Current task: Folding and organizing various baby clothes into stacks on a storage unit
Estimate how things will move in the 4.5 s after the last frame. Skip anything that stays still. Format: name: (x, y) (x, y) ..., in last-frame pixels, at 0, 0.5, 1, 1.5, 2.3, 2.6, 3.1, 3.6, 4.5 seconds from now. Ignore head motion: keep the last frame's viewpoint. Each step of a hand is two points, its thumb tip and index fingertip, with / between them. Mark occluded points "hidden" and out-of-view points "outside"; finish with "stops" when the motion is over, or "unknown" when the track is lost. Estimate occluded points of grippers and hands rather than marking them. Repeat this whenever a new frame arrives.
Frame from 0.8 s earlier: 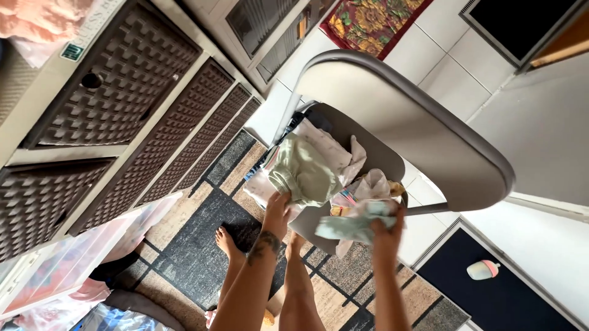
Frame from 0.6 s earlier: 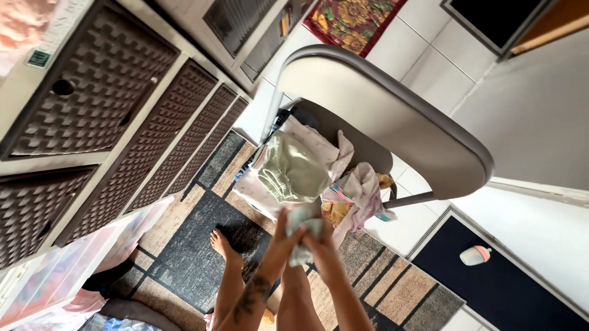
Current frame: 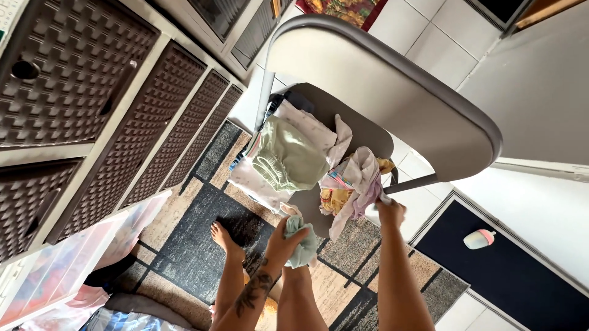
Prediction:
light blue-green baby garment: (300, 241) (330, 212) (323, 209) (313, 216) (348, 222) (348, 222) (348, 222) (348, 222) hidden
pink patterned baby top: (337, 180) (337, 180) (358, 181) (361, 199) (358, 212) (344, 232) hidden hidden hidden
pale pinkish-white baby garment: (361, 182) (315, 194) (339, 211) (331, 217) (331, 217) (331, 217) (331, 217) (331, 217) hidden
left hand: (306, 230)/(300, 221) (334, 216)/(328, 192) (326, 212)/(319, 182) (320, 210)/(302, 199) (339, 228)/(317, 188) (181, 204)/(185, 179) unknown
right hand: (374, 202)/(386, 200) (313, 228)/(313, 216) (364, 180)/(364, 174) (378, 203)/(377, 192) (392, 214)/(388, 190) outside unknown

